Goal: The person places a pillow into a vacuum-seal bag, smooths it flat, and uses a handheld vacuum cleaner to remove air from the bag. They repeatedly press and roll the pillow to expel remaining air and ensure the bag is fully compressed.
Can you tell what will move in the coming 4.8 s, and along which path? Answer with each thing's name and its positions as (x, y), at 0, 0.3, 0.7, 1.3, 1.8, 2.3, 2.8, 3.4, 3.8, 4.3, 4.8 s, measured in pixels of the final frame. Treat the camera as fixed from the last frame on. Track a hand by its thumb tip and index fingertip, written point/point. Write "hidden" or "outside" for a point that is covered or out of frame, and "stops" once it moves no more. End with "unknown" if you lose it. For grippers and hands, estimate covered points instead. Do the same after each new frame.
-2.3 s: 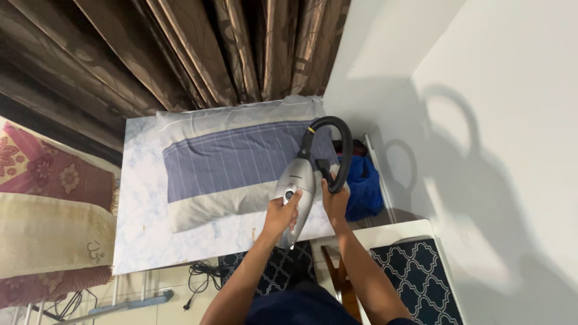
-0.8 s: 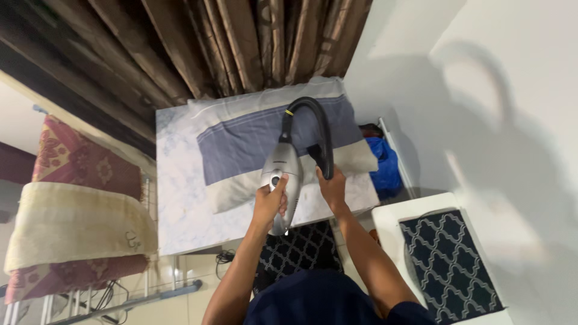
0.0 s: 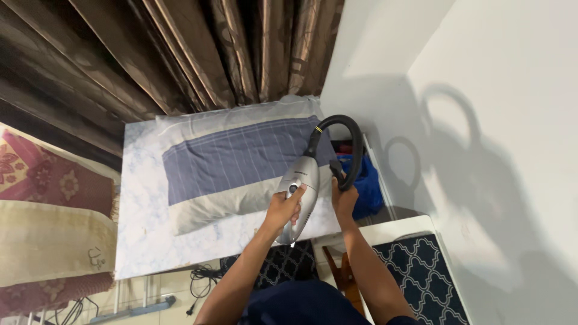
silver handheld vacuum cleaner with black hose: (299, 190) (257, 186) (187, 202) (220, 177) (287, 151) (289, 153) (232, 169) (201, 176) (237, 156) (279, 135) (274, 136)
left hand: (304, 187)/(298, 203) (254, 187)/(252, 205) (180, 202)/(184, 218) (216, 175)/(216, 191) (291, 144)/(287, 160) (289, 144)/(286, 161) (228, 165)/(228, 182) (195, 173)/(196, 189) (234, 152)/(233, 169) (284, 125)/(281, 142) (278, 128)/(274, 145)
right hand: (335, 179)/(341, 174) (290, 170)/(298, 166) (222, 182)/(230, 181) (257, 163)/(265, 163) (315, 147)/(322, 142) (313, 143)/(321, 138) (266, 146)/(275, 140) (233, 155)/(241, 156) (266, 142)/(273, 137) (306, 118)/(311, 112) (300, 116)/(306, 110)

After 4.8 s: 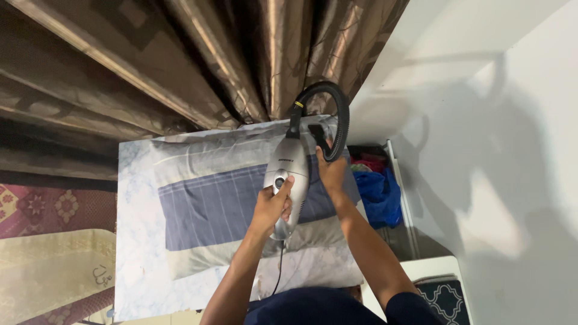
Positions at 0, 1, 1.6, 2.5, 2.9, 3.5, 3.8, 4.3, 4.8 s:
silver handheld vacuum cleaner with black hose: (287, 178) (165, 230) (238, 237) (234, 274) (163, 302) (206, 290) (280, 271) (289, 263) (190, 251)
left hand: (292, 179)/(287, 197) (158, 233)/(162, 250) (234, 246)/(235, 263) (227, 293)/(226, 312) (157, 311)/outside (201, 301)/(202, 318) (284, 286)/(278, 302) (290, 276)/(285, 291) (178, 261)/(182, 277)
right hand: (318, 148)/(326, 140) (203, 182)/(210, 174) (271, 204)/(280, 203) (278, 223)/(286, 225) (199, 254)/(204, 249) (244, 256)/(251, 254) (317, 248)/(321, 246) (327, 232)/(332, 232) (227, 214)/(236, 213)

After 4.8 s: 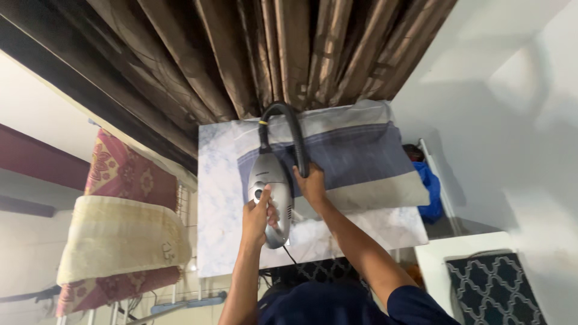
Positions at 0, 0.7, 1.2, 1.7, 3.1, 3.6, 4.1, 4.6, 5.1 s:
silver handheld vacuum cleaner with black hose: (269, 190) (287, 167) (348, 148) (331, 144) (354, 167) (364, 171) (284, 211) (264, 241) (344, 233)
left hand: (268, 186)/(270, 203) (289, 161)/(287, 178) (360, 139)/(353, 155) (333, 134)/(330, 152) (367, 160)/(361, 176) (376, 164)/(371, 180) (285, 210)/(286, 225) (263, 241)/(265, 256) (356, 236)/(351, 251)
right hand: (294, 166)/(301, 167) (313, 152)/(320, 154) (374, 137)/(380, 134) (348, 123)/(353, 119) (379, 152)/(385, 158) (383, 153)/(391, 149) (308, 173)/(314, 174) (297, 197)/(301, 184) (375, 205)/(379, 201)

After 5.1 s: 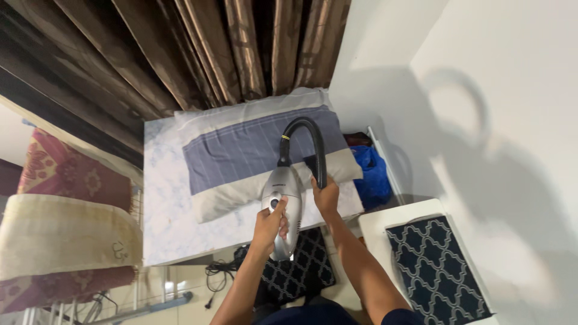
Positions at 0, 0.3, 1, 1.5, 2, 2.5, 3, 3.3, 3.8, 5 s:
silver handheld vacuum cleaner with black hose: (282, 202) (294, 202) (214, 224) (229, 195) (282, 152) (275, 138) (208, 146) (208, 141) (255, 129) (197, 178)
left hand: (285, 199)/(283, 214) (298, 198)/(296, 215) (210, 222)/(215, 237) (226, 191)/(227, 205) (285, 142)/(282, 158) (274, 126)/(274, 142) (203, 136)/(208, 150) (202, 129)/(206, 144) (254, 117)/(254, 132) (195, 170)/(199, 185)
right hand: (312, 176)/(317, 173) (321, 176)/(325, 176) (241, 191)/(245, 189) (260, 173)/(264, 168) (308, 142)/(314, 144) (295, 119)/(301, 115) (228, 122)/(233, 120) (227, 122)/(233, 121) (283, 108)/(291, 109) (219, 141)/(224, 140)

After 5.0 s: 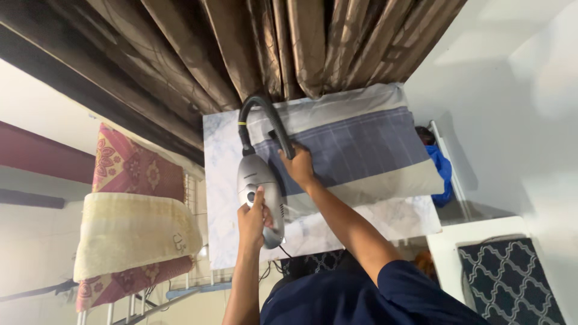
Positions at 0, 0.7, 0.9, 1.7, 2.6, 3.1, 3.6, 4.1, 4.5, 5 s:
silver handheld vacuum cleaner with black hose: (259, 192) (322, 174) (354, 169) (326, 208) (345, 220) (389, 208) (321, 195) (237, 177) (240, 163) (239, 165)
left hand: (261, 188)/(265, 204) (331, 171)/(327, 187) (367, 167)/(361, 182) (336, 212)/(334, 229) (361, 228)/(356, 246) (409, 210)/(403, 227) (333, 197)/(333, 213) (246, 172)/(246, 191) (246, 160)/(247, 176) (252, 148)/(225, 147)
right hand: (280, 150)/(284, 148) (353, 143)/(358, 144) (386, 144)/(389, 146) (355, 166)/(360, 171) (378, 193)/(381, 191) (417, 180)/(420, 180) (382, 148)/(390, 154) (303, 115)/(307, 118) (334, 99)/(343, 90) (340, 107)/(345, 90)

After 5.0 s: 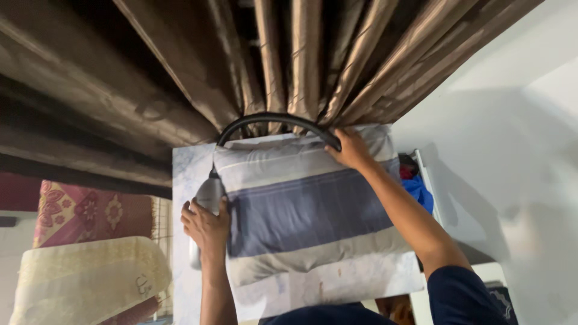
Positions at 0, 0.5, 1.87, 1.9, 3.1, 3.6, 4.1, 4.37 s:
silver handheld vacuum cleaner with black hose: (210, 212) (197, 219) (211, 227) stops
blue and grey striped pillow: (312, 208) (312, 208) (349, 161) (343, 163) (308, 189) (313, 191) (323, 194) (317, 199)
left hand: (225, 198)/(193, 197) (305, 152)/(283, 139) (262, 174)/(265, 172) (263, 175)/(267, 173) (291, 214)/(270, 199) (279, 173)/(252, 174) (286, 198)/(253, 189) (306, 204)/(281, 188)
right hand: (326, 148)/(333, 130) (337, 139)/(342, 122) (452, 161)/(449, 166) (452, 165)/(448, 167) (329, 239)/(351, 220) (343, 165)/(363, 158) (363, 181)/(381, 167) (331, 199)/(348, 177)

